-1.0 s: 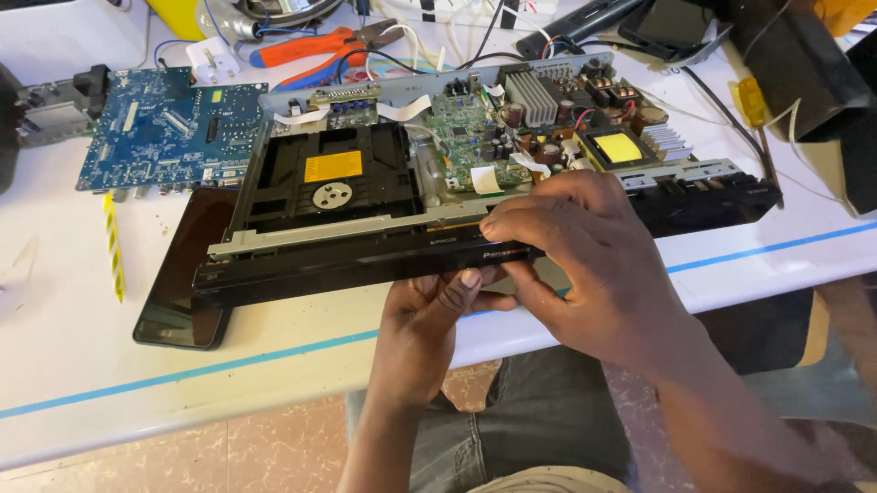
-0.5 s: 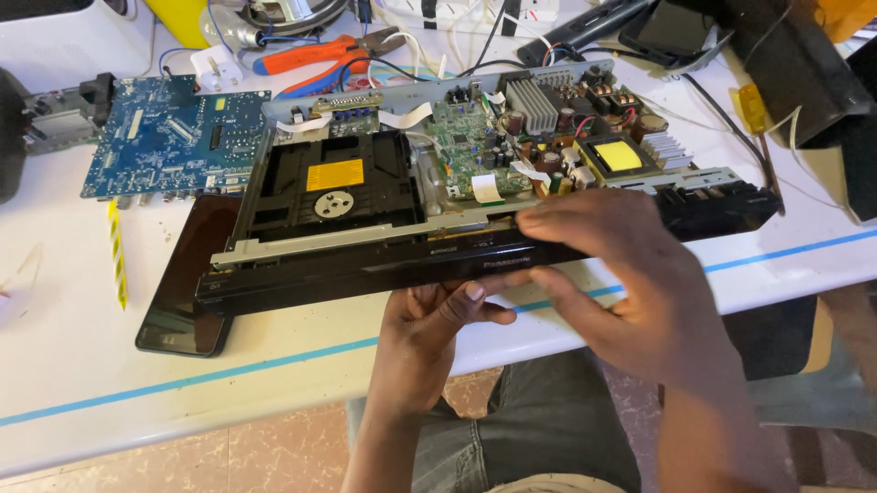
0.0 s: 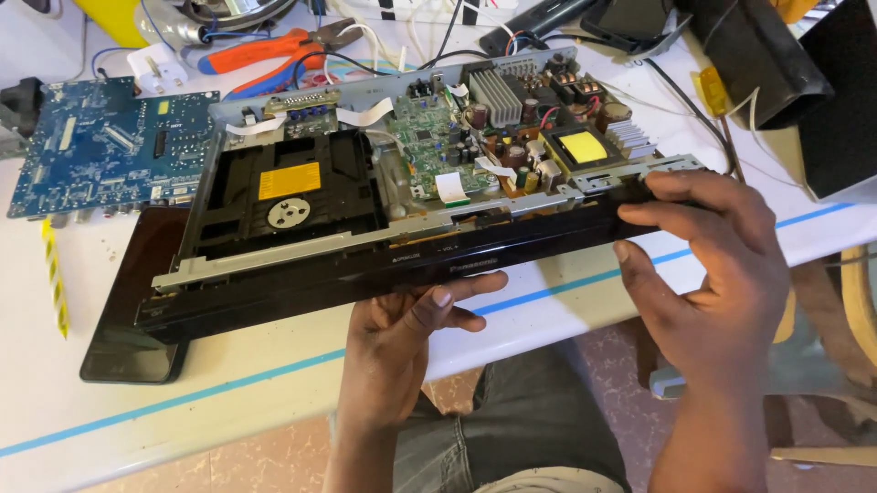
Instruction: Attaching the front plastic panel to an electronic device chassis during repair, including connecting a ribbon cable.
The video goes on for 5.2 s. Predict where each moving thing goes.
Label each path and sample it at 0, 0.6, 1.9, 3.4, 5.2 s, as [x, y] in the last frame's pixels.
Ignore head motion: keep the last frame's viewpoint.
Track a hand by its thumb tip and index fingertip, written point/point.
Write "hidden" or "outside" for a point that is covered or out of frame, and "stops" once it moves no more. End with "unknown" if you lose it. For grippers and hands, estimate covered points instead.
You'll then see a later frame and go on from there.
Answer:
open Panasonic DVD player with black front panel: [445, 178] [447, 178] [454, 182] [444, 193] [447, 199]
blue circuit board: [115, 148] [115, 148] [115, 148] [115, 148] [51, 159]
left hand: [440, 288]/[475, 292] [437, 286]/[467, 274] [444, 300]/[465, 280] [228, 399]/[232, 357] [163, 220]/[159, 160]
right hand: [625, 229]/[634, 208] [529, 277]/[527, 237] [566, 243]/[564, 196] [707, 242]/[684, 229] [671, 196]/[643, 194]

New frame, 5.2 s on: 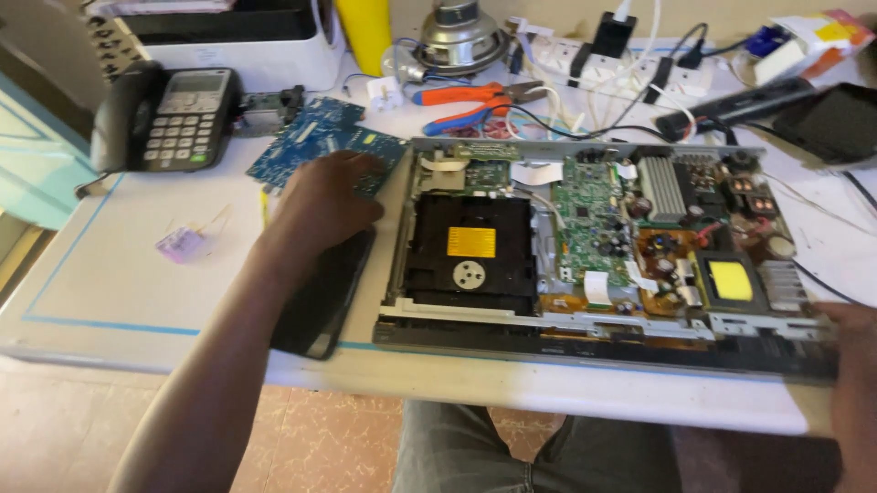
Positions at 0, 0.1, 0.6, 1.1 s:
blue circuit board: [326, 148] [327, 144] [348, 153] [348, 153]
left hand: [373, 208]/[382, 164] [365, 211]/[375, 165] [373, 262]/[391, 228] [432, 338]/[395, 281]

